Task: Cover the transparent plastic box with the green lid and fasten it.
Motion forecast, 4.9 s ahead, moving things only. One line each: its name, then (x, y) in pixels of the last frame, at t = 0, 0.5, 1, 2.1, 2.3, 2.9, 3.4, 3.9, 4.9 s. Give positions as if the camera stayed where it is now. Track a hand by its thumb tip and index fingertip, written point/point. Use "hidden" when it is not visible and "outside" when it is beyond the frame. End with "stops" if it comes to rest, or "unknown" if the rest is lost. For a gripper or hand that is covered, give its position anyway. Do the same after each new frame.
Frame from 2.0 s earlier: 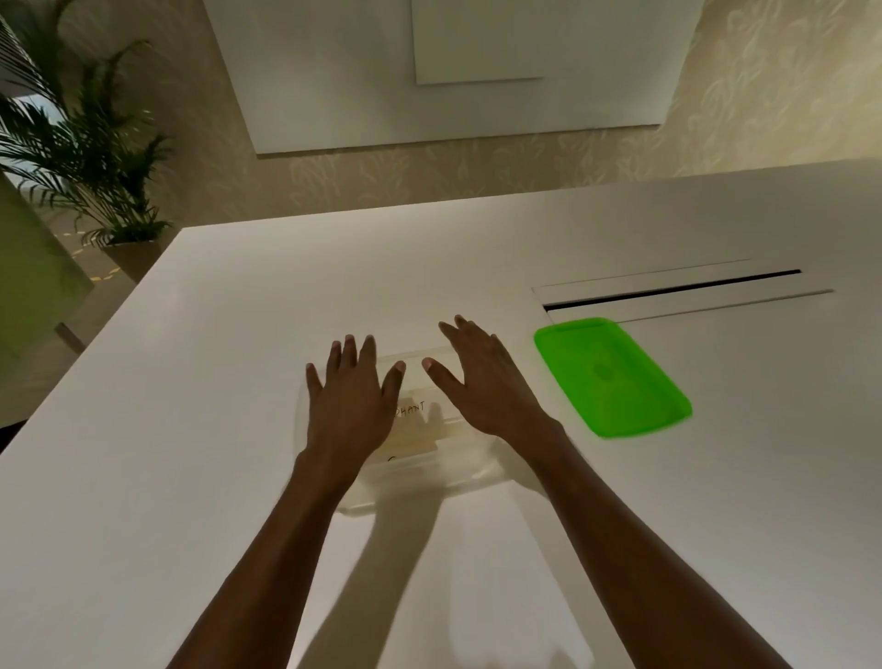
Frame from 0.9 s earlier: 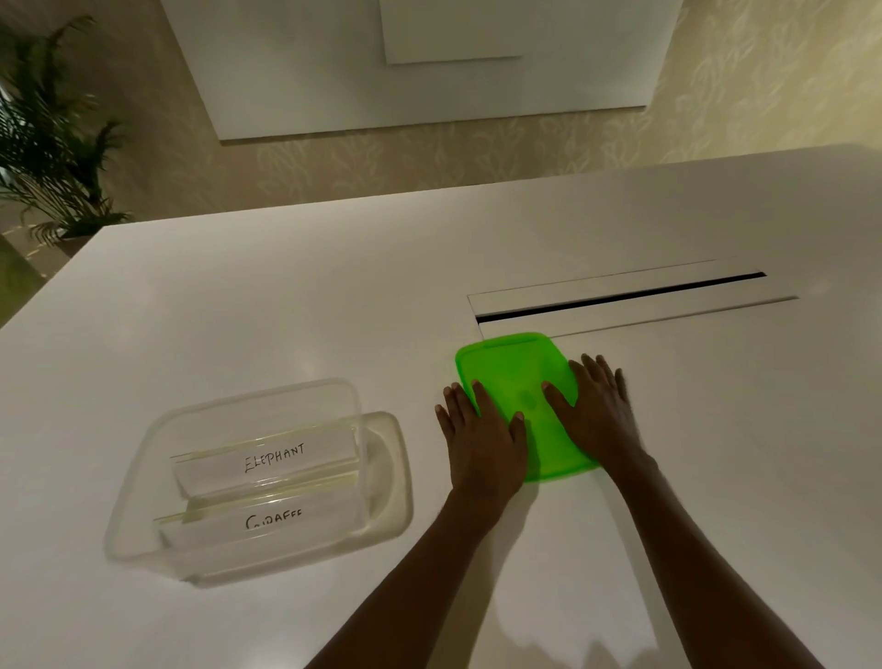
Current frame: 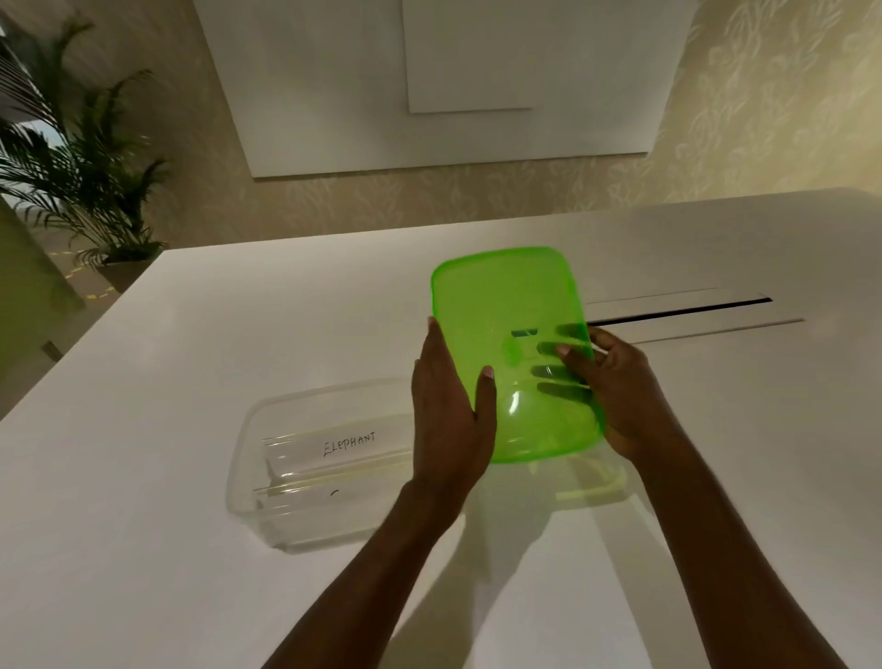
green plastic lid: (515, 353) (344, 335) (281, 413) (337, 435) (337, 435) (339, 441) (345, 446) stops
left hand: (483, 370)/(432, 324) (240, 279)/(303, 309) (234, 374)/(262, 361) (258, 392)/(265, 388) (259, 394)/(266, 390) (262, 390)/(270, 393) (274, 400)/(269, 416) (271, 405)/(262, 426) (345, 403)/(340, 392)
right hand: (560, 351)/(557, 331) (419, 357)/(396, 323) (318, 406)/(330, 372) (405, 380)/(411, 371) (405, 381)/(412, 372) (408, 367)/(415, 382) (412, 372)/(419, 393) (413, 374)/(420, 394) (422, 380)/(422, 394)

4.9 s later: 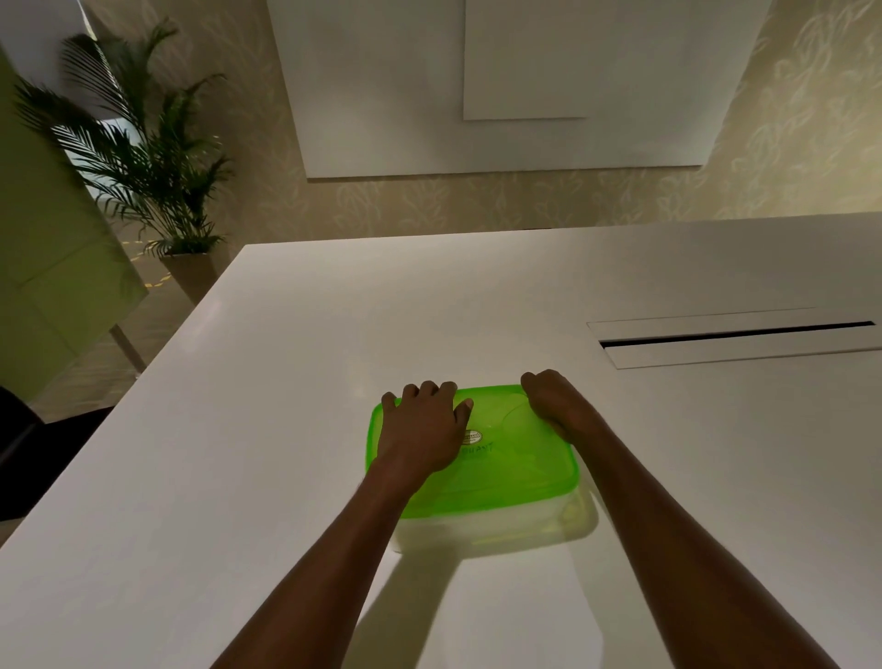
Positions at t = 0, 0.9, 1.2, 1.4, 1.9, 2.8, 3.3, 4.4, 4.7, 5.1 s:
left hand: (464, 402)/(450, 391) (458, 405)/(443, 398) (458, 404)/(442, 397) (458, 405)/(442, 397) (458, 401)/(444, 396) (388, 391)/(399, 366) (371, 447)/(358, 470) (379, 475)/(379, 535) (378, 475)/(376, 540) (384, 432)/(358, 452)
right hand: (530, 385)/(536, 398) (562, 429)/(558, 471) (565, 430)/(559, 475) (566, 432)/(563, 478) (518, 428)/(535, 397) (402, 438)/(400, 394) (402, 434)/(405, 393) stops

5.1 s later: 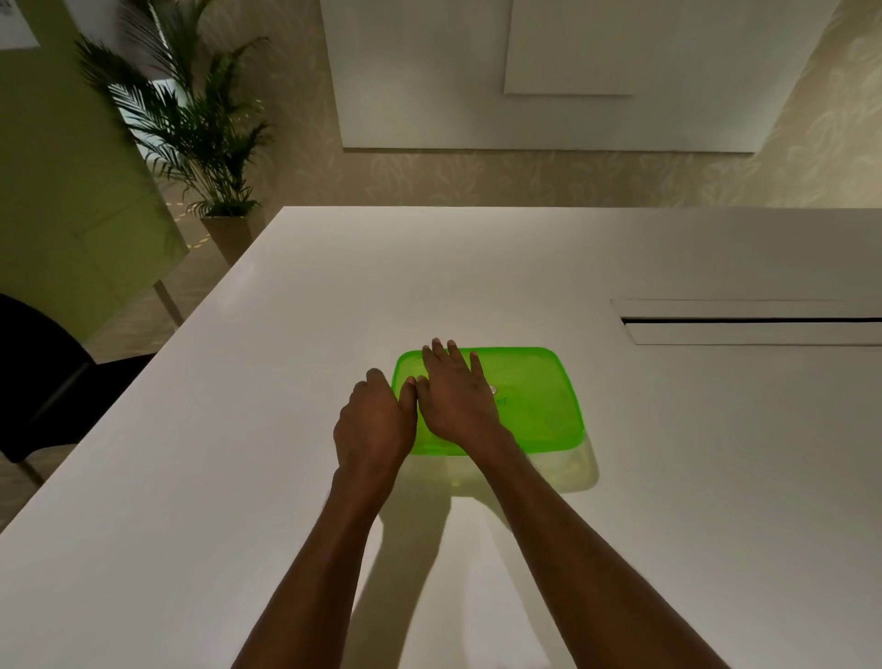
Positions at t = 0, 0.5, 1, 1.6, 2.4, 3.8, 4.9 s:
green plastic lid: (487, 399) (486, 404) (487, 409) (487, 404) (484, 403) (486, 403) (471, 364)
transparent plastic box: (487, 423) (487, 423) (487, 423) (487, 423) (487, 423) (487, 423) (472, 383)
left hand: (407, 375)/(382, 393) (419, 335)/(405, 345) (424, 346)/(413, 355) (416, 347)/(399, 359) (405, 378)/(398, 432) (459, 370)/(445, 338) (461, 346)/(456, 320)
right hand: (421, 377)/(427, 345) (526, 330)/(540, 346) (526, 323)/(541, 344) (542, 345)/(566, 358) (577, 380)/(574, 423) (517, 364)/(530, 333) (476, 347)/(482, 320)

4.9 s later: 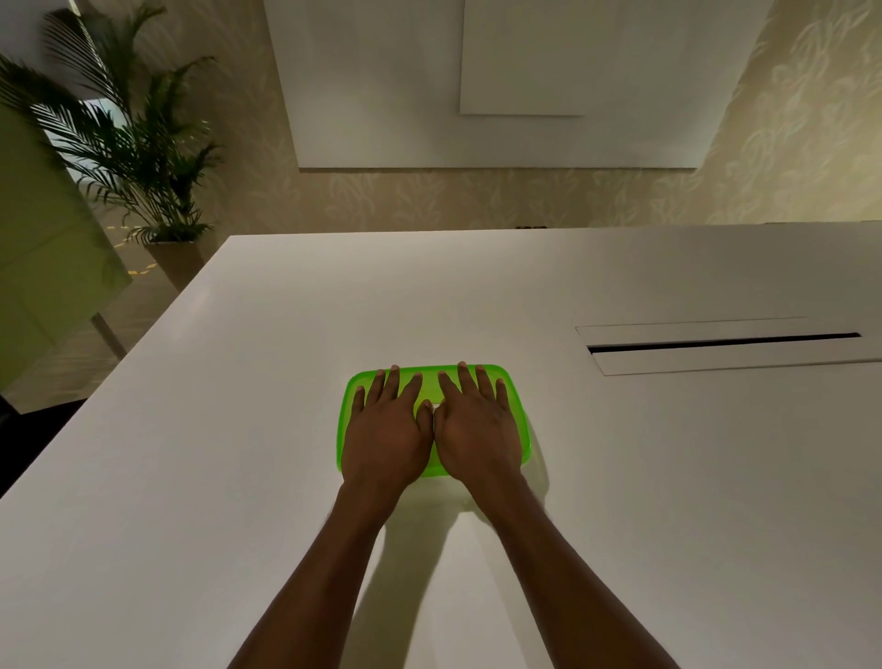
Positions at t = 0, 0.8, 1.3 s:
green plastic lid: (434, 418) (419, 362) (418, 360)
transparent plastic box: (436, 441) (421, 385) (421, 382)
left hand: (422, 399)/(416, 368) (407, 349)/(404, 328) (406, 347)/(402, 325)
right hand: (439, 400)/(444, 367) (426, 349)/(429, 325) (429, 347)/(429, 323)

